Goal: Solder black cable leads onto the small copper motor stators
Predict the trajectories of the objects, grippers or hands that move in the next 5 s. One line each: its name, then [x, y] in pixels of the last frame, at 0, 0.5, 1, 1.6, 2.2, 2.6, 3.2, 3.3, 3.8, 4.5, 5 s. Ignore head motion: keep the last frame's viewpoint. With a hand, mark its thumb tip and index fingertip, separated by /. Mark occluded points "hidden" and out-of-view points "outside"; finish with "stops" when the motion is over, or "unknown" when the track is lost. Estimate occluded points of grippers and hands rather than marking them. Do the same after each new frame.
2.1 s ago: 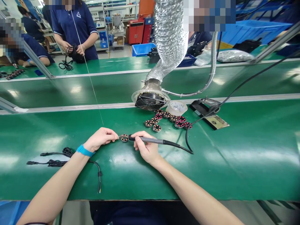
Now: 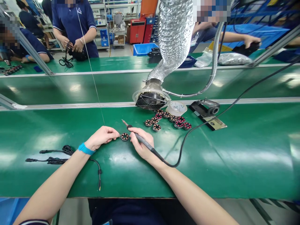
grey soldering iron: [142, 139] [129, 136] [130, 137] [150, 137] [149, 142] [149, 142] [148, 141] [150, 140] [151, 140] [146, 140] [129, 138]
right hand: [132, 133]/[128, 130] [125, 135]/[120, 128] [125, 137]/[119, 130] [140, 132]/[136, 135] [139, 136]/[134, 142] [139, 136]/[134, 141] [139, 135]/[134, 141] [140, 135]/[135, 140] [142, 134]/[136, 139] [136, 133]/[131, 133] [125, 137]/[119, 130]

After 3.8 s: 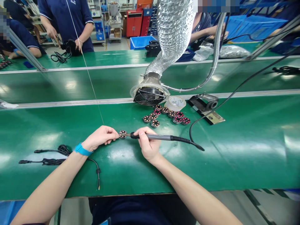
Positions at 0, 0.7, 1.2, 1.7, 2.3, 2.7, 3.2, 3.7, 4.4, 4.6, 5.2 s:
grey soldering iron: [150, 136] [145, 137] [127, 136] [129, 137] [129, 137] [130, 136] [133, 136] [150, 142] [150, 143] [151, 142] [144, 138]
right hand: [140, 130]/[134, 136] [134, 130]/[129, 130] [122, 135]/[116, 128] [124, 136]/[119, 129] [126, 139]/[119, 130] [126, 137]/[120, 129] [128, 135]/[124, 127] [139, 137]/[135, 141] [138, 136]/[134, 141] [140, 136]/[135, 140] [135, 132]/[130, 131]

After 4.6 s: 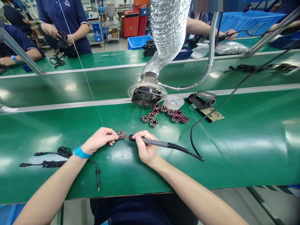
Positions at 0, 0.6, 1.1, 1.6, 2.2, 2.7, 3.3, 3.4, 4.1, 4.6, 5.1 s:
grey soldering iron: [148, 141] [142, 138] [128, 133] [128, 134] [131, 132] [130, 131] [130, 131] stops
right hand: [138, 136]/[133, 141] [133, 132]/[128, 132] [123, 138]/[120, 125] [123, 138]/[120, 126] [126, 136]/[123, 124] [125, 136]/[123, 124] [125, 133]/[122, 124] stops

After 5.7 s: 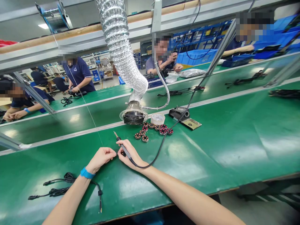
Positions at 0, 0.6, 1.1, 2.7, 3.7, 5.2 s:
grey soldering iron: [123, 148] [121, 149] [121, 148] [130, 140] [124, 149] [124, 149]
small copper motor stator: [121, 153] [119, 152] [117, 149] [111, 136] stops
bundled black cable: [69, 178] [70, 177] [70, 176] [68, 154] [72, 153] [72, 153]
left hand: [117, 153]/[115, 157] [118, 154]/[115, 159] [117, 147]/[114, 151] [97, 145]/[96, 148] [116, 148]/[118, 152] [118, 151]/[115, 156]
right hand: [120, 153]/[116, 144] [121, 154]/[113, 146] [120, 152]/[115, 143] [131, 145]/[123, 136] [122, 154]/[117, 144] [119, 155]/[117, 145]

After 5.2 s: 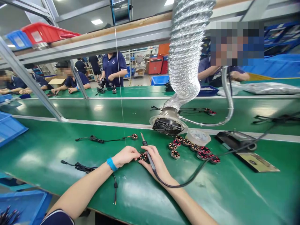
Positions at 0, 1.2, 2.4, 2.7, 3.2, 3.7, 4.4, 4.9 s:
thin silver solder wire: [121, 100] [133, 107] [127, 109] [136, 109] [127, 111] [125, 106] stops
left hand: [143, 156]/[138, 160] [144, 160]/[141, 160] [142, 150]/[142, 150] [142, 154]/[141, 157] [142, 150]/[139, 157] [124, 171]/[122, 176] [142, 156]/[139, 160] [143, 158]/[139, 160]

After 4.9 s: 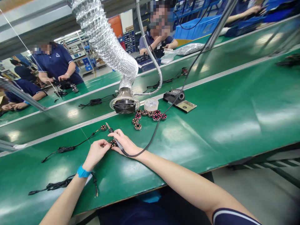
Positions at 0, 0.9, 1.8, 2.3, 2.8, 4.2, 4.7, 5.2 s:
bundled black cable: [58, 185] [58, 185] [56, 184] [60, 180] [58, 182] [61, 180] stops
left hand: [111, 144]/[109, 148] [100, 156]/[101, 163] [105, 142]/[106, 143] [108, 146]/[109, 147] [108, 144]/[109, 147] [108, 143]/[110, 146] [108, 143]/[110, 144] [110, 145]/[111, 149]
right hand: [114, 148]/[108, 136] [115, 147]/[108, 136] [112, 141]/[109, 133] [112, 140]/[110, 132] [111, 140]/[110, 132] [110, 142]/[110, 133] stops

